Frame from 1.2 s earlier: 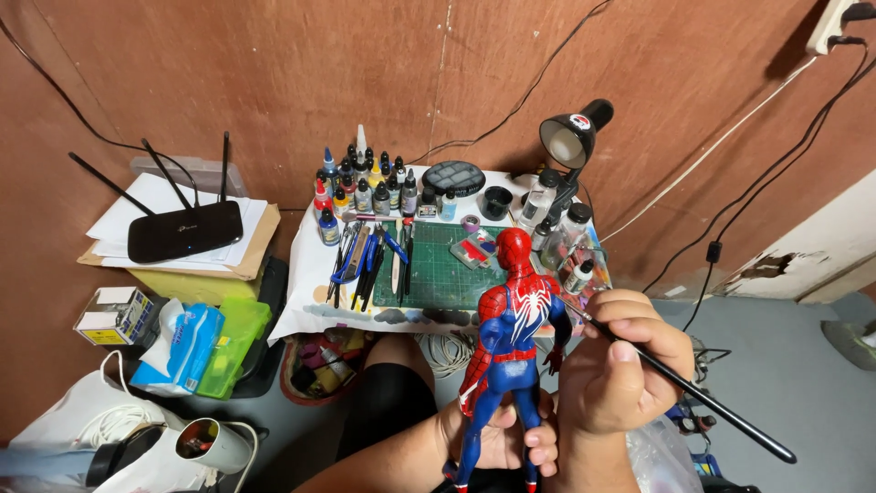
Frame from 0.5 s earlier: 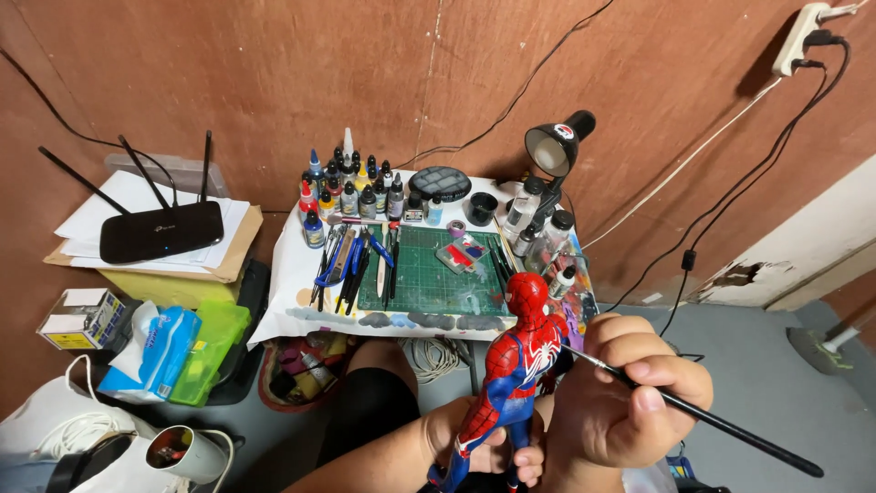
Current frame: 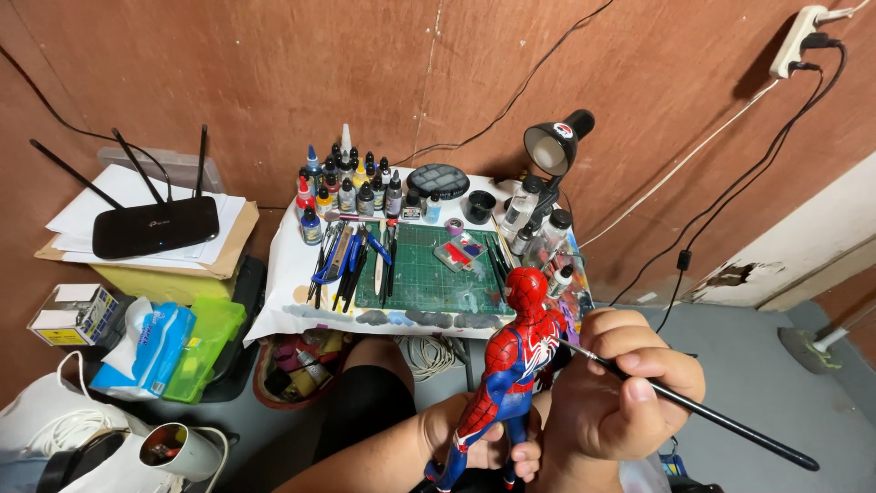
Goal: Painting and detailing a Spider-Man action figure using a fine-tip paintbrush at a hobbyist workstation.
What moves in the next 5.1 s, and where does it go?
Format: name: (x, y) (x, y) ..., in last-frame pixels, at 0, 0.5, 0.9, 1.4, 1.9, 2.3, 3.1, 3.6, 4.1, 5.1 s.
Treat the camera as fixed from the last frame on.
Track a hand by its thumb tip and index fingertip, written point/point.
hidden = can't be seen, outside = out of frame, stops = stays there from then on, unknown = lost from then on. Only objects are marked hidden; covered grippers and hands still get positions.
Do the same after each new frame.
Spider-Man action figure: (513, 381) (507, 367) (500, 359) (481, 349) (464, 340) (466, 344) (497, 408) (491, 344) (537, 291) (565, 223)
black fine-tip paintbrush: (683, 401) (685, 386) (684, 385) (676, 385) (692, 396) (702, 398) (739, 440) (636, 425) (575, 407) (573, 377)
left hand: (498, 433)/(533, 433) (496, 426)/(530, 428) (495, 419)/(529, 421) (487, 411)/(517, 410) (474, 409)/(503, 403) (478, 410)/(504, 413) (489, 433)/(524, 450) (495, 399)/(528, 398) (528, 342)/(549, 324) (516, 334)/(516, 305)
right hand: (632, 383)/(625, 368) (643, 369)/(635, 354) (646, 367)/(638, 354) (644, 369)/(635, 356) (649, 379)/(642, 364) (657, 380)/(648, 365) (709, 432)/(698, 410) (620, 385)/(612, 368) (538, 366)/(566, 368) (551, 333)/(576, 352)

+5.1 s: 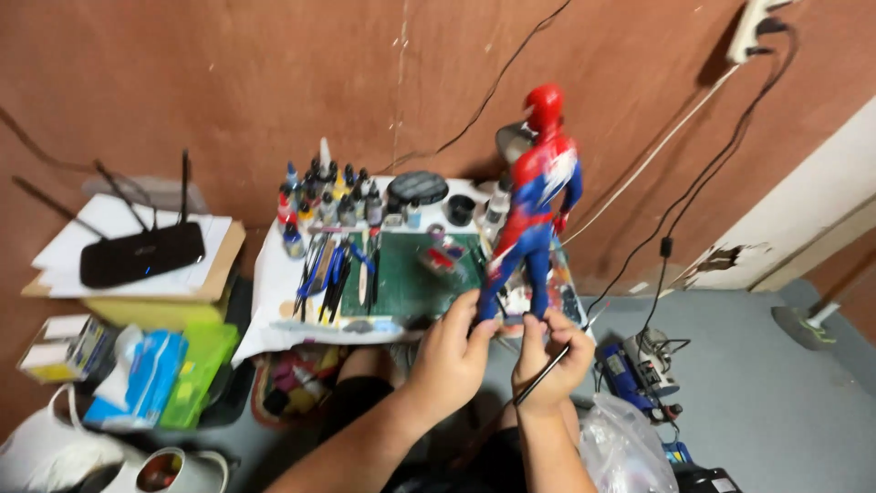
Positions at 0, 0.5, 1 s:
Spider-Man action figure: (534, 212) (528, 275) (547, 327)
black fine-tip paintbrush: (554, 362) (573, 380) (566, 391)
left hand: (493, 323)/(492, 295) (492, 330)/(499, 318) (495, 345)/(507, 330)
right hand: (531, 321)/(556, 338) (537, 351)/(567, 368) (533, 366)/(560, 376)

